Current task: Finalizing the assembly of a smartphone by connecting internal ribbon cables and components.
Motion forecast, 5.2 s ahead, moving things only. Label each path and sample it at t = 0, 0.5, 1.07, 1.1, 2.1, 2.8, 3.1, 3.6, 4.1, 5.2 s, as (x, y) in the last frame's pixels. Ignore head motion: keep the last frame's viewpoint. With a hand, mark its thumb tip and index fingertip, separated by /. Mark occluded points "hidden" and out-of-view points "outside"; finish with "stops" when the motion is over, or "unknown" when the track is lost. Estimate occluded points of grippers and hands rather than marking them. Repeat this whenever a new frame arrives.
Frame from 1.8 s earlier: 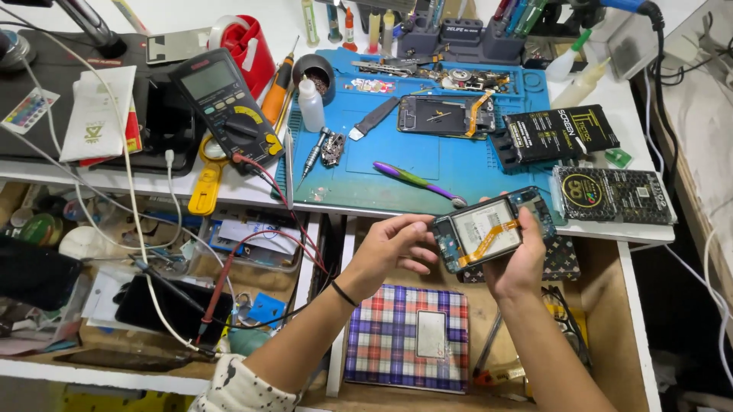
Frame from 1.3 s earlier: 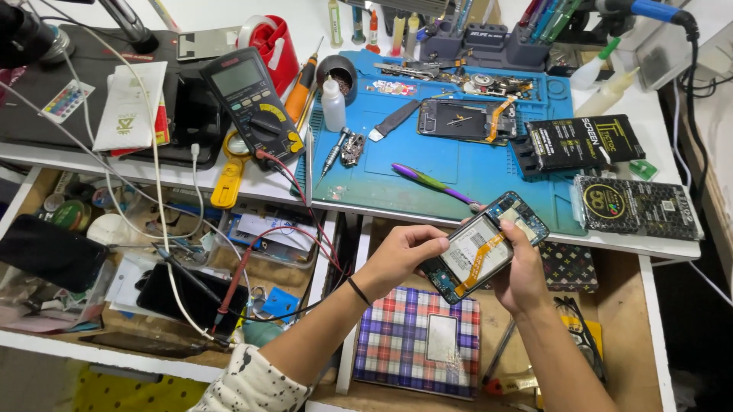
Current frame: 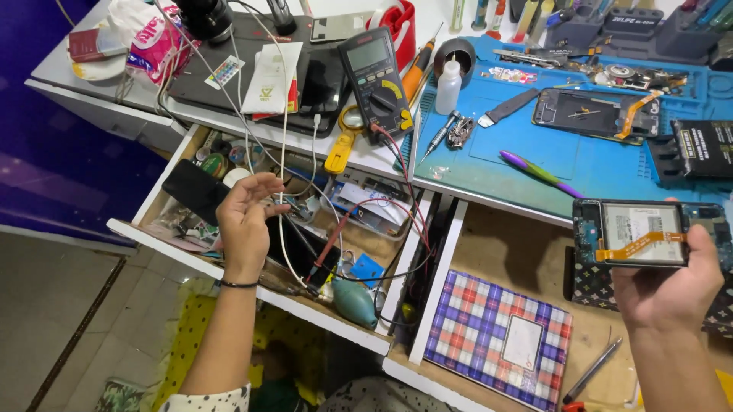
opened smartphone with orange ribbon cable: (651, 235) (649, 233) (642, 239) (641, 237) (650, 235) (616, 220) (555, 213) (547, 226) (545, 225) (521, 218)
white charging cable: (283, 154) (283, 154) (270, 148) (269, 146) (294, 82) (314, 93) (311, 93) (320, 96) (324, 101) (321, 95)
left hand: (259, 209)/(275, 180) (288, 278)/(303, 274) (248, 255)/(250, 251) (242, 251)/(243, 247) (431, 160)/(430, 164) (445, 173)/(469, 185) (460, 202)/(459, 220) (467, 209)/(455, 236) (464, 216)/(447, 238) (466, 229)/(471, 231)
right hand: (698, 229)/(661, 207) (698, 232)/(665, 209) (696, 228)/(667, 209) (696, 226)/(666, 211) (695, 228)/(667, 213) (665, 206)/(638, 181) (592, 198)/(576, 174) (586, 212)/(570, 190) (586, 210)/(570, 190) (553, 217)/(539, 188)

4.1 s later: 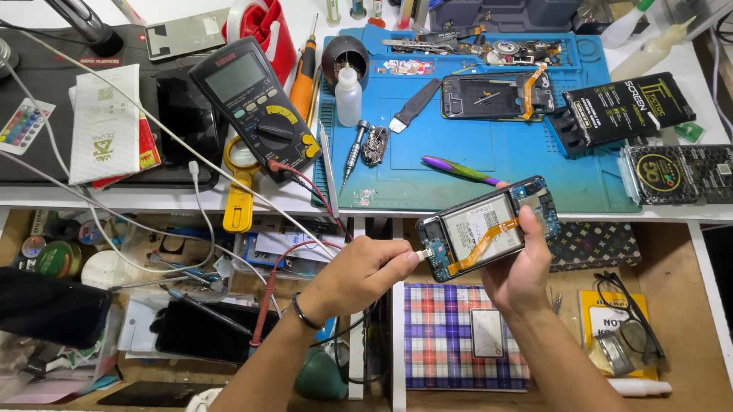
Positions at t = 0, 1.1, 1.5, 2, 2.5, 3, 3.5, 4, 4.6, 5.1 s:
opened smartphone with orange ribbon cable: (488, 228) (471, 236) (477, 251) (433, 310) (431, 303) (436, 297) (461, 289) (472, 293) (467, 246) (449, 240)
white charging cable: (197, 154) (190, 149) (193, 149) (182, 139) (151, 124) (147, 127) (143, 124) (177, 139) (176, 142) (184, 139)
left hand: (414, 253)/(401, 281) (421, 269)/(425, 266) (418, 259)/(414, 260) (376, 227)/(382, 220) (378, 227)/(377, 220) (386, 232)/(377, 223) (391, 237)/(385, 229) (392, 239)/(393, 232) (411, 251)/(416, 244) (415, 268)/(415, 260)
right hand: (524, 208)/(500, 184) (500, 225)/(475, 194) (506, 259)/(483, 241) (421, 336)/(438, 294) (439, 334)/(416, 322) (444, 327)/(430, 308) (476, 292)/(459, 283) (499, 269)/(491, 258) (495, 245)/(499, 219) (476, 219)/(465, 217)

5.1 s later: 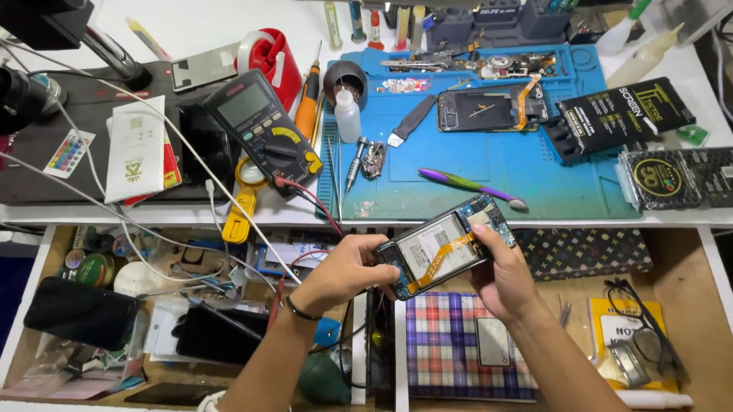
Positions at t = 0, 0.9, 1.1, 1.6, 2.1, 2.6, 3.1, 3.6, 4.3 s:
opened smartphone with orange ribbon cable: (446, 246) (464, 227) (469, 228) (469, 229) (481, 250) (478, 260) (463, 240) stops
left hand: (410, 273)/(411, 266) (406, 244)/(418, 247) (410, 248)/(418, 250) (408, 248)/(413, 250) (417, 261)/(418, 265) (427, 271)/(422, 267) (412, 268)/(404, 263) (416, 265)/(405, 265) (418, 272)/(415, 252)
right hand: (474, 226)/(464, 224) (507, 208)/(485, 195) (517, 210)/(488, 189) (539, 244)/(488, 189) (554, 292)/(507, 209) (537, 261)/(521, 254) (494, 228)/(496, 213) (472, 251)/(479, 196) (471, 249)/(478, 201)

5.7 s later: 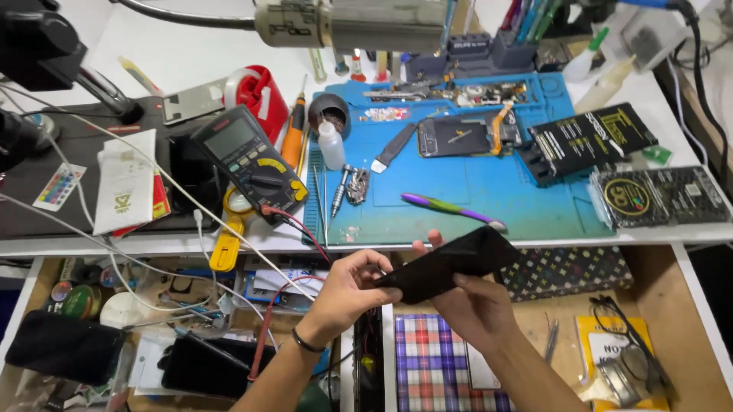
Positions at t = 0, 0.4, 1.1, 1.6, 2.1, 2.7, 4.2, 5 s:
opened smartphone with orange ribbon cable: (446, 264) (447, 267) (446, 274) (439, 277) (438, 281) (437, 281) (465, 306) (463, 294)
left hand: (404, 295)/(395, 269) (405, 297)/(394, 270) (404, 303)/(392, 276) (398, 301)/(385, 283) (396, 305)/(385, 284) (408, 310)/(398, 286) (428, 335)/(404, 254) (425, 324)/(391, 251)
right hand: (451, 280)/(462, 251) (454, 286)/(466, 257) (452, 287)/(473, 259) (449, 286)/(469, 273) (449, 292)/(473, 283) (455, 287)/(480, 281) (501, 290)/(496, 292) (471, 259)/(437, 221)

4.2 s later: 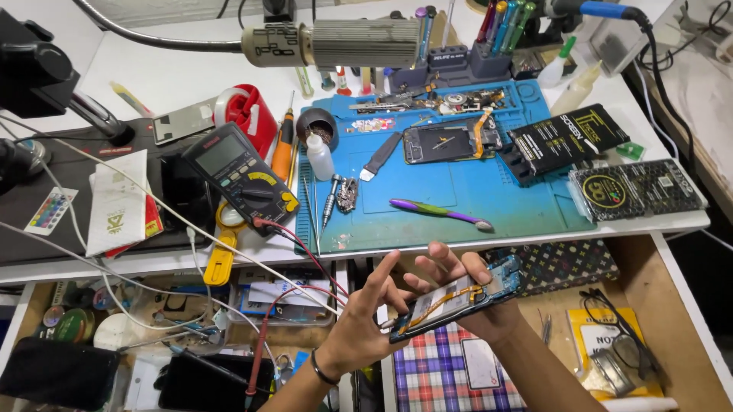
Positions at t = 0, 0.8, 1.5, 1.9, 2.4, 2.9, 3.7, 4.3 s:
opened smartphone with orange ribbon cable: (455, 300) (452, 288) (441, 264) (449, 265) (458, 258) (448, 262) (443, 266) (438, 267)
left hand: (421, 330)/(393, 252) (418, 321)/(381, 250) (387, 288)/(387, 257) (403, 307)/(392, 266) (398, 293)/(388, 259) (394, 295)/(394, 290) (399, 302)/(404, 289) (398, 300)/(398, 293)
right hand: (488, 281)/(483, 284) (457, 253)/(424, 219) (465, 238)/(432, 220) (473, 235)/(442, 221) (488, 233)/(461, 214) (475, 246)/(447, 221) (473, 244)/(442, 223) (467, 247)/(439, 228)

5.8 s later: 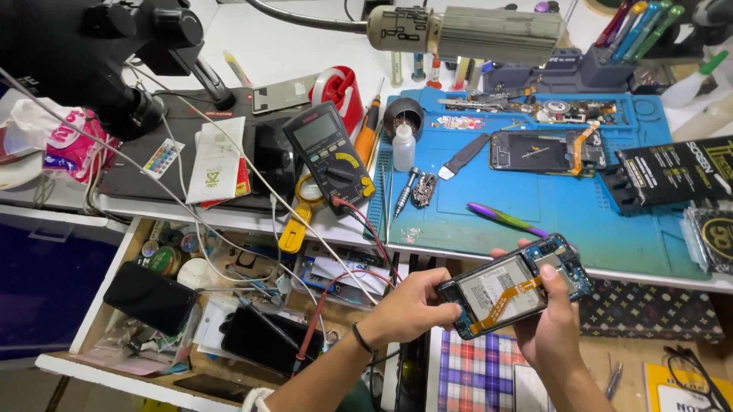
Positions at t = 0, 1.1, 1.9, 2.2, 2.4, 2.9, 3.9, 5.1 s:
opened smartphone with orange ribbon cable: (514, 286) (504, 298) (490, 275) (484, 269) (483, 269) (482, 269) (484, 269) (532, 261)
white charging cable: (269, 189) (285, 213) (278, 211) stops
left hand: (462, 310)/(460, 302) (470, 332)/(485, 322) (464, 317)/(478, 303) (459, 309)/(476, 294) (460, 310)/(477, 295) (462, 309)/(477, 292) (457, 308)/(468, 289) (468, 292)/(469, 287)
right hand: (544, 266)/(521, 244) (525, 268)/(499, 245) (535, 284)/(573, 236) (479, 298)/(525, 214) (476, 315)/(517, 229) (467, 324)/(511, 230) (459, 322)/(518, 234) (483, 291)/(588, 240)

